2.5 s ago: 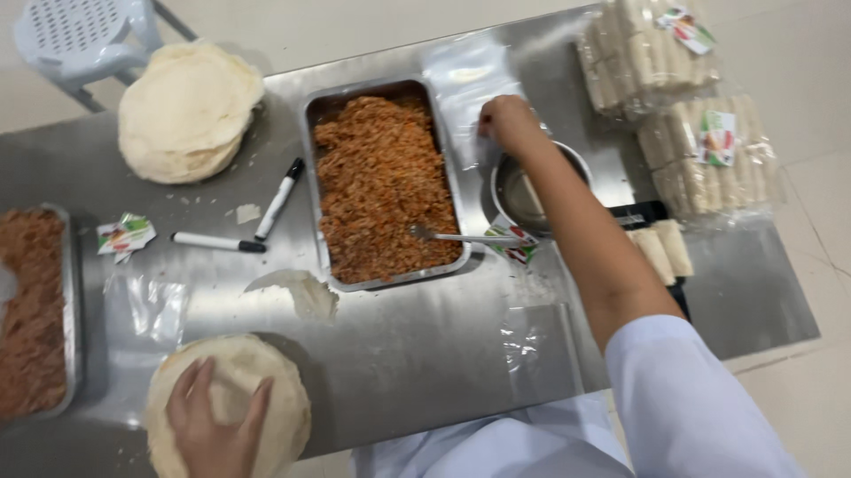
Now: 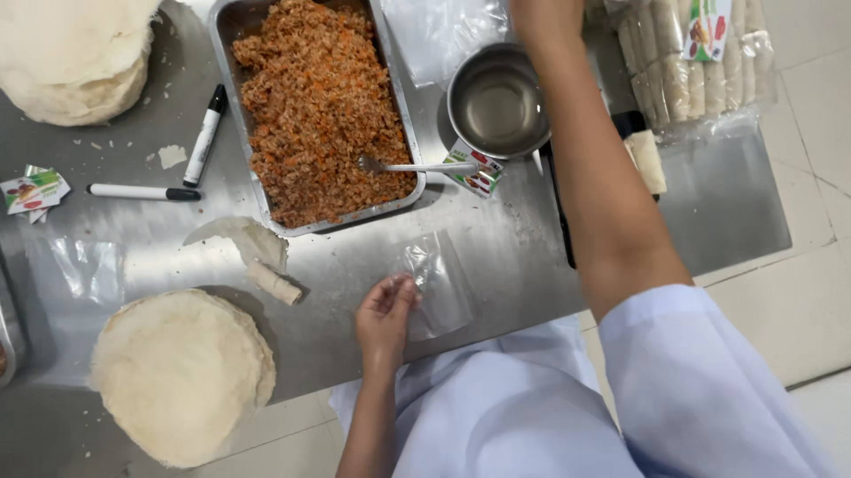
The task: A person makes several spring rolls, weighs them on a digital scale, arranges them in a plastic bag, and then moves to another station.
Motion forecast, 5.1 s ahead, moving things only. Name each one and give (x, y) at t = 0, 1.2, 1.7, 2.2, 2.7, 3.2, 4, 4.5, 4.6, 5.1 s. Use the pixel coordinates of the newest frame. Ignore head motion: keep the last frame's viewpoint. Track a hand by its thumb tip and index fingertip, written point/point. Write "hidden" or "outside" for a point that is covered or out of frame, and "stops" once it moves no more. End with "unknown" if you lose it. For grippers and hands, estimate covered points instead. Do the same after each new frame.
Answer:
clear plastic bag: (433, 284) (408, 294) stops
spring roll: hidden (565, 273) (526, 310) (520, 310) stops
spring roll: hidden hidden (607, 211) (522, 290) (520, 294) (520, 285) (523, 295) stops
spring roll: hidden hidden hidden hidden hidden hidden (592, 182) (525, 274) (520, 277) (524, 283)
left hand: (407, 285)/(407, 281) (534, 284)/(542, 262) (510, 318)/(515, 298) (503, 317)/(502, 306) (503, 316)/(498, 297) (505, 317)/(498, 287) (504, 318)/(496, 263) (504, 316)/(493, 266) (505, 317)/(493, 267) (504, 314)/(498, 253)

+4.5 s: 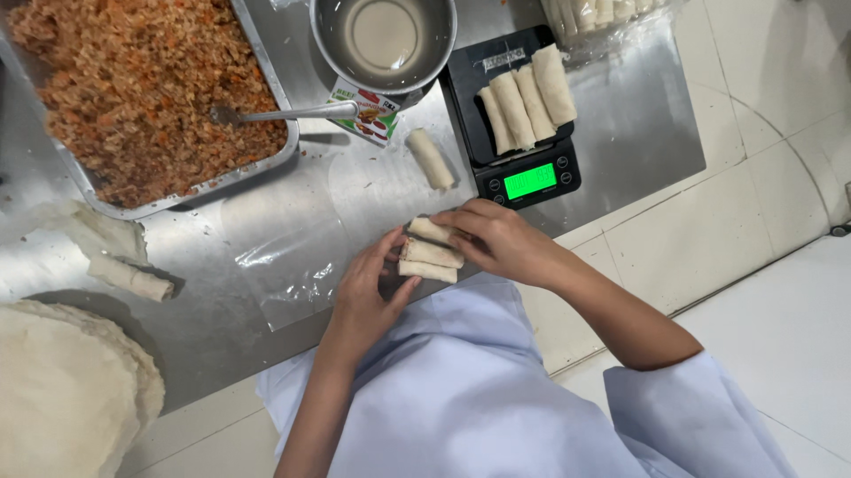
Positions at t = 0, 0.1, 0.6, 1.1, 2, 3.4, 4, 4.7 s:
spring roll: (432, 231) (427, 234) (433, 240) (432, 240) (434, 239) (432, 242) (433, 242) (412, 239)
spring roll: (431, 158) (431, 158) (425, 157) (432, 219) (439, 223) (436, 227) (436, 229) (408, 229)
spring roll: hidden hidden hidden hidden (554, 84) (442, 205) (443, 216) (405, 217)
spring roll: hidden hidden hidden hidden hidden (489, 133) (434, 195) (408, 199)
left hand: (417, 279)/(397, 225) (418, 280)/(397, 226) (417, 277)/(399, 211) (418, 277)/(397, 213) (416, 276)/(401, 198) (415, 281)/(401, 189) (415, 280)/(401, 189) (425, 277)/(395, 195)
right hand: (453, 240)/(434, 223) (446, 246)/(427, 234) (430, 216)/(433, 196) (450, 232)/(438, 213) (553, 125)/(556, 88) (497, 163)/(503, 135) (456, 207)/(434, 192) (428, 273)/(416, 206)

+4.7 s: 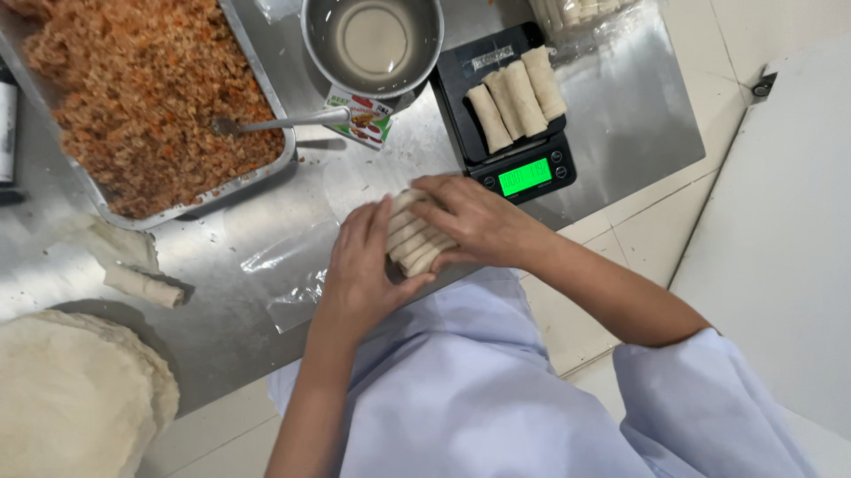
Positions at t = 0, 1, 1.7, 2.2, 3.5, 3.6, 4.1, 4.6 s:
clear plastic bag: (293, 275) (293, 275) (293, 275) (295, 263) (321, 267) (317, 270) (314, 268) (304, 265)
spring roll: (428, 259) (390, 274) (394, 273) (409, 272) (379, 307) (381, 315) (382, 309) (376, 325)
spring roll: (420, 250) (397, 259) (403, 262) (412, 259) (382, 294) (382, 303) (382, 297) (373, 312)
spring roll: (411, 240) (405, 246) (406, 248) (413, 245) (377, 281) (377, 290) (376, 285) (363, 301)
spring roll: (406, 231) (417, 239) (409, 235) (413, 231) (374, 267) (372, 278) (368, 272) (352, 290)
spring roll: (403, 219) (424, 230) (412, 223) (414, 218) (373, 255) (369, 265) (364, 259) (347, 278)
spring roll: (406, 202) (429, 215) (417, 210) (417, 205) (375, 244) (373, 253) (367, 248) (347, 266)
left hand: (425, 277)/(392, 199) (415, 286)/(372, 228) (396, 311)/(360, 265) (303, 285)/(303, 283) (358, 308)/(340, 295) (347, 310)/(339, 306) (362, 317)/(331, 304) (327, 293)/(326, 284)
right hand: (427, 273)/(413, 208) (412, 260)/(434, 211) (384, 282)/(422, 209) (394, 279)/(417, 207) (375, 310)/(373, 258) (376, 318)/(367, 270) (374, 317)/(365, 261) (369, 335)/(347, 282)

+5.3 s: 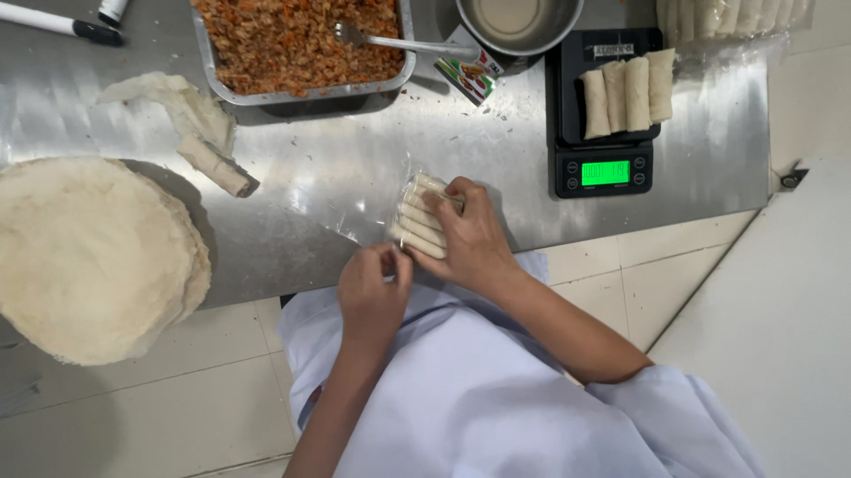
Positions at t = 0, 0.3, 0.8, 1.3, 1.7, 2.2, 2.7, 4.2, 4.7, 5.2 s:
clear plastic bag: (379, 206) (377, 199) (383, 214) (378, 213) (409, 201) (409, 221) (403, 230) (415, 224) (388, 223) (389, 212)
spring roll: (418, 242) (422, 245) (362, 242) (352, 234) (381, 249) (402, 258) (387, 251) (376, 237) (354, 229) (341, 217)
spring roll: (422, 230) (427, 234) (377, 242) (366, 233) (393, 245) (411, 247) (395, 238) (392, 236) (369, 220) (359, 207)
spring roll: (422, 218) (429, 221) (389, 238) (379, 231) (405, 236) (414, 234) (396, 225) (406, 228) (382, 210) (374, 201)
spring roll: (422, 204) (429, 208) (401, 234) (391, 228) (418, 229) (419, 219) (401, 212) (416, 219) (394, 201) (388, 197)
spring roll: (425, 194) (432, 195) (413, 231) (403, 227) (429, 221) (423, 207) (406, 200) (425, 209) (406, 194) (402, 191)
spring roll: (431, 183) (438, 183) (425, 229) (414, 226) (440, 216) (430, 196) (410, 188) (436, 197) (416, 187) (416, 185)
left hand: (391, 252)/(394, 255) (398, 249)/(400, 244) (373, 286)/(348, 256) (414, 262)/(352, 227) (420, 272)/(383, 247) (408, 283)/(408, 280) (406, 291)/(408, 294) (422, 260)/(403, 263) (408, 289)/(405, 296) (418, 251)/(403, 236)
right hand: (410, 245)/(428, 197) (415, 256)/(437, 196) (441, 231)/(443, 213) (429, 230)/(428, 233) (449, 265)/(451, 264) (418, 275)/(420, 234) (393, 266)/(405, 230) (465, 264)/(459, 254) (387, 251)/(395, 231) (446, 256)/(432, 234)

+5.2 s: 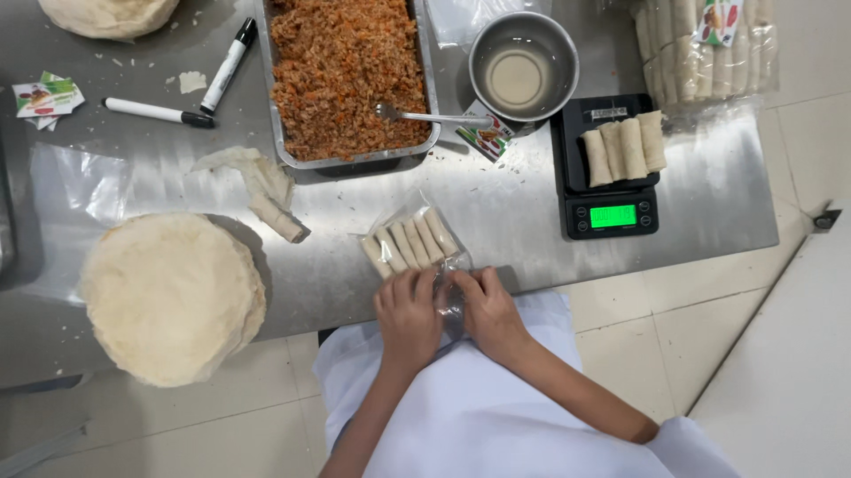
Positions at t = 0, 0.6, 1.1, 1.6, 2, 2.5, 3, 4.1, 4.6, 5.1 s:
clear plastic bag: (418, 255) (421, 248) (411, 242) (407, 229) stops
spring roll: (376, 259) (385, 256) (377, 260) (370, 238) stops
spring roll: (391, 251) (398, 248) (389, 248) (383, 228) stops
spring roll: (404, 246) (410, 241) (398, 238) (393, 220) stops
spring roll: (416, 242) (421, 235) (408, 230) (404, 214) stops
spring roll: (428, 236) (430, 227) (416, 221) (415, 207) stops
spring roll: (440, 231) (441, 219) (427, 213) (426, 200) stops
spring roll: (652, 138) (652, 138) (652, 138) (655, 139) (545, 249) (520, 265) (521, 268) (516, 275) (517, 272) (505, 289)
spring roll: (597, 157) (597, 157) (597, 157) (597, 157) (597, 157) (532, 243) (531, 254) (523, 264) (524, 261) (513, 279)
spring roll: hidden hidden hidden hidden (622, 153) (622, 153) (619, 149) (535, 250) (536, 246) (524, 267)
spring roll: hidden hidden hidden hidden hidden (669, 133) (669, 133) (669, 133) (611, 194) (544, 243)
left hand: (443, 288)/(430, 275) (441, 283)/(429, 289) (434, 274)/(439, 249) (456, 286)/(469, 251) (530, 246)/(535, 235) (508, 269)/(505, 253) (512, 276)/(516, 236) (510, 281)/(510, 218) (512, 278)/(516, 227) (499, 295)/(503, 248)
right hand: (468, 293)/(455, 274) (453, 275)/(446, 259) (465, 262)/(457, 240) (631, 177)/(637, 157) (578, 212)/(578, 200) (546, 257)/(535, 240) (606, 181)/(629, 155) (584, 209)/(596, 190) (600, 211)/(588, 189) (533, 262)/(523, 244)

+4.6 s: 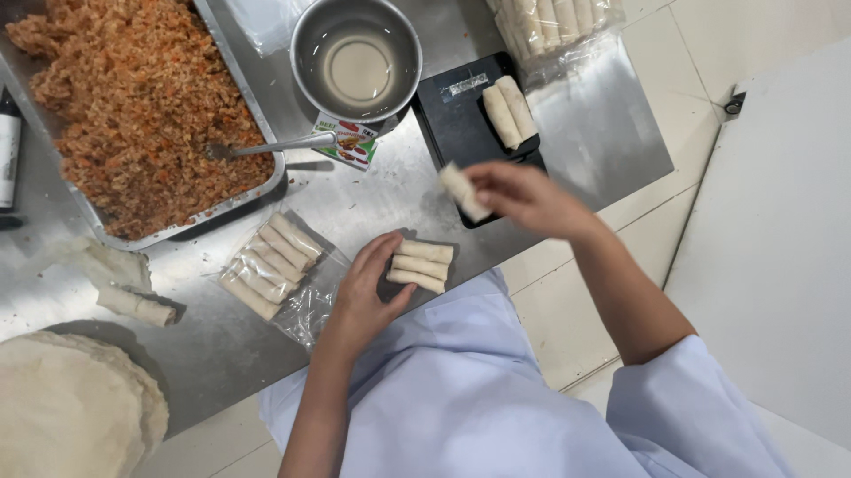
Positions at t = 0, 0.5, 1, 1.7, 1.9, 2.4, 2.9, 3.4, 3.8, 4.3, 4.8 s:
clear plastic bag: (285, 276) (285, 276) (285, 276) (285, 276) (285, 276) (285, 276) (285, 276) (285, 276) (285, 276) (292, 280) (300, 282)
spring roll: (416, 280) (409, 302) (409, 301) (410, 303) (409, 303) (409, 303) (409, 302) (410, 301) (412, 301) (408, 284) (373, 408)
spring roll: (420, 267) (414, 288) (414, 288) (414, 291) (414, 290) (413, 290) (413, 290) (414, 289) (412, 288) (408, 272) (366, 394)
spring roll: (424, 251) (419, 276) (417, 277) (419, 277) (419, 276) (419, 277) (417, 276) (418, 277) (409, 276) (404, 263) (351, 389)
spring roll: (464, 191) (416, 259) (411, 262) (423, 263) (422, 263) (423, 265) (422, 264) (420, 268) (403, 271) (392, 266) (323, 410)
spring roll: (501, 117) (501, 117) (501, 117) (452, 207) (425, 241) (424, 247) (427, 247) (424, 252) (419, 253) (410, 239) (339, 364)
spring roll: (517, 108) (517, 108) (517, 108) (517, 108) (517, 108) (517, 108) (461, 197) (421, 235) (422, 241) (414, 231) (337, 353)
left hand: (414, 287)/(401, 233) (407, 307)/(394, 260) (407, 303)/(392, 254) (408, 309)/(396, 238) (407, 309)/(395, 238) (408, 309)/(394, 227) (406, 310)/(392, 230) (406, 308)/(390, 227) (410, 306)/(420, 225) (329, 327)/(304, 302) (318, 340)/(296, 334)
right hand: (479, 195)/(462, 173) (430, 264)/(417, 246) (431, 268)/(410, 256) (465, 214)/(450, 189) (441, 247)/(422, 228) (446, 242)/(430, 230) (470, 203)/(458, 179) (439, 249)/(425, 233) (395, 320)/(409, 239) (393, 288)/(400, 229) (361, 423)/(331, 358)

